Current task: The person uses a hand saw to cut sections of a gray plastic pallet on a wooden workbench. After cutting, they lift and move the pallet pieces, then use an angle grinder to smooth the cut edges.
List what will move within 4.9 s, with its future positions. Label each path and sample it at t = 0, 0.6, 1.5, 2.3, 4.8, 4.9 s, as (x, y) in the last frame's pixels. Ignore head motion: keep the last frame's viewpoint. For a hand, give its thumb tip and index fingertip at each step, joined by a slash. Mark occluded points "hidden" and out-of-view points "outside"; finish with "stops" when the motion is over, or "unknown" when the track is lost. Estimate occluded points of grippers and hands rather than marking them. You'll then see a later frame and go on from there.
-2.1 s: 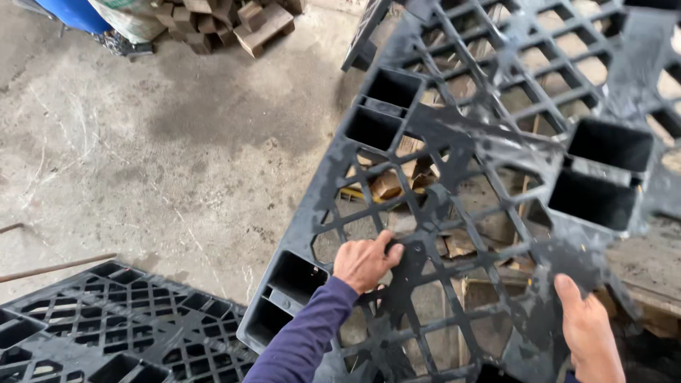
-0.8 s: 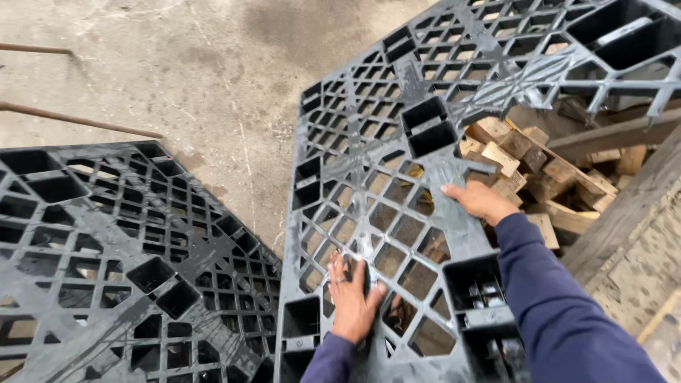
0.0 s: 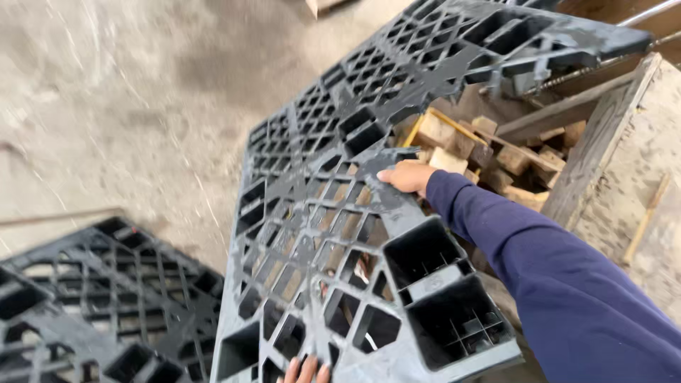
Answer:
broken black plastic pallet: (367, 149) outside outside outside outside outside
left hand: (336, 355)/(322, 351) (433, 47)/(382, 23) outside (330, 60)/(325, 33) unknown
right hand: (379, 172)/(389, 181) (585, 58)/(559, 55) (305, 39)/outside (383, 90)/(412, 56) outside outside

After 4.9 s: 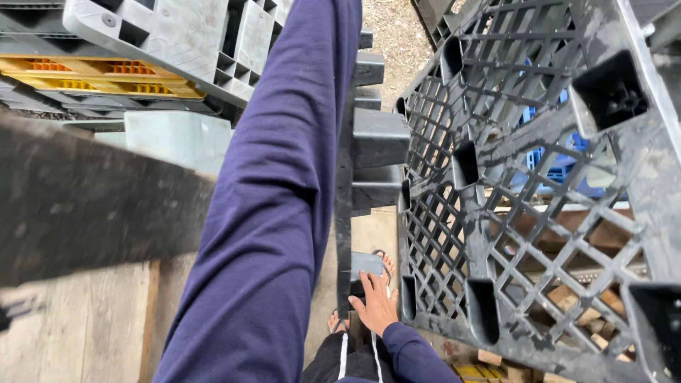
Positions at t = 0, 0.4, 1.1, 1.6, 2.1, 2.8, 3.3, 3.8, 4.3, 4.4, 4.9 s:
broken black plastic pallet: (362, 165) (333, 121) (299, 31) outside outside outside stops
gray plastic pallet with rounded feet: (516, 186) (516, 186) (516, 186) (516, 186) (516, 186) (496, 194) (504, 173) (468, 192) (458, 197) (457, 190) (401, 179)
right hand: (350, 298)/(362, 270) (353, 251)/(356, 233) (328, 149)/(333, 132) (298, 59)/(301, 47) (523, 180)/(523, 178) (620, 189)/outside (663, 167)/outside (569, 191)/(608, 200) (519, 252)/(543, 263) (510, 250)/(534, 262) (434, 219)/(438, 212)

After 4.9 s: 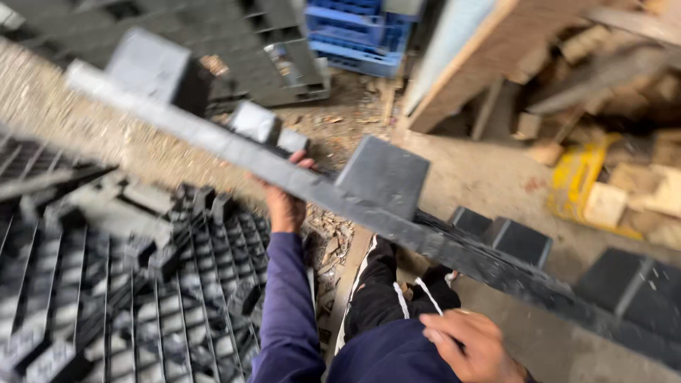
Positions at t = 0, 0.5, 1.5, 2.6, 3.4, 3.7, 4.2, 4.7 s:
gray plastic pallet with rounded feet: (356, 207) (375, 209) (670, 277) outside outside outside outside outside
left hand: (251, 174)/(300, 153) (239, 187)/(295, 166) outside unknown
right hand: (436, 317)/(428, 305) (477, 248)/(466, 236) outside outside outside outside outside outside

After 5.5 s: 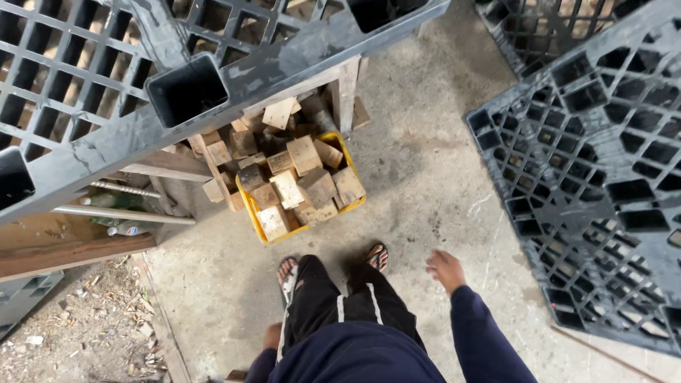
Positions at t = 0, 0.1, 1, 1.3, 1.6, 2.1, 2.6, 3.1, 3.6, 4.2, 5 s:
gray plastic pallet with rounded feet: (170, 53) (170, 53) (170, 53) (170, 53) (170, 53) (170, 53) (170, 53) (170, 53) (170, 53) outside outside
left hand: (303, 304)/(296, 308) (316, 286)/(304, 284) (519, 32)/(518, 25) outside outside outside outside outside outside outside outside
right hand: (430, 247)/(426, 243) (456, 253)/(451, 249) (523, 48)/(521, 42) outside outside outside outside outside outside outside outside

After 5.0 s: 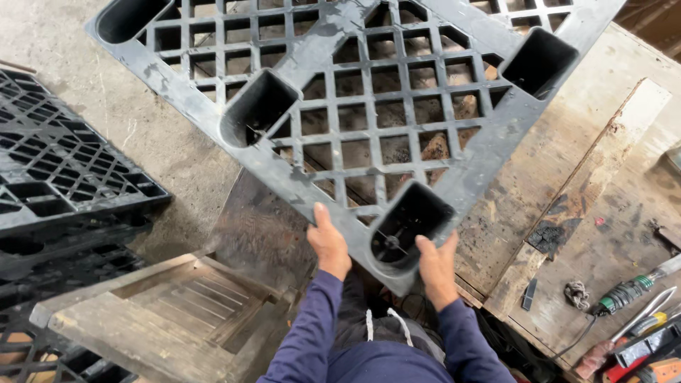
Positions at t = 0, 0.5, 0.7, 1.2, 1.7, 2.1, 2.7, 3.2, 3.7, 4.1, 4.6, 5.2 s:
gray plastic pallet with rounded feet: (351, 85) (327, 58) (314, 68) (296, 55) (298, 55) (297, 52) (311, 29) (525, 121) stops
hand saw with orange handle: (662, 364) (662, 364) (662, 364) (662, 364) (662, 364) (662, 364) (662, 364) (662, 364) (662, 364) (662, 364) (673, 366) outside
left hand: (316, 204)/(329, 209) (241, 137)/(243, 158) (238, 135)/(229, 145) (432, 172)/(428, 119) (410, 154)/(422, 108) (391, 179)/(392, 131) (404, 175)/(398, 136) (444, 289)/(453, 287) outside outside outside outside
right hand: (421, 236)/(448, 224) (313, 198)/(340, 199) (318, 200)/(343, 199) (477, 123)/(465, 127) (479, 99)/(467, 104) (456, 125)/(452, 129) (441, 157)/(438, 157) (409, 280)/(409, 272) (432, 357)/(430, 350) outside outside outside

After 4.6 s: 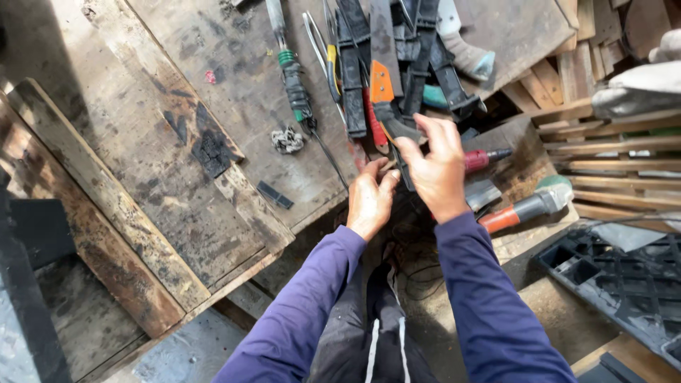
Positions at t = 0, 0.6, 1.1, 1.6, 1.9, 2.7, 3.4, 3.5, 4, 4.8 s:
hand saw with orange handle: (381, 80) (493, 13) (499, 17) stops
long black ribbed plastic strip: (385, 122) (385, 122) (385, 122) (382, 90) (300, 134) (241, 197) (223, 228) (223, 228) (223, 228) (208, 230)
soldering iron with green taped handle: (291, 69) (291, 69) (291, 69) (291, 69) (291, 69) (291, 69) (291, 60) (295, 54) (304, 123) (299, 58)
left hand: (397, 176)/(389, 161) (408, 156)/(398, 141) (412, 158)/(396, 155) (398, 180)/(401, 176) (323, 202)/(319, 188) (224, 257)/(222, 253) (307, 207)/(297, 189) (305, 208)/(298, 190) (306, 208)/(300, 192) (256, 178)/(242, 159)
right hand: (404, 144)/(419, 123) (471, 78)/(494, 57) (464, 84)/(476, 68) (403, 154)/(411, 145) (342, 227)/(343, 214) (299, 242)/(295, 231) (293, 96)/(310, 76) (295, 89)/(312, 77) (303, 153)/(313, 137) (304, 91)/(318, 67)

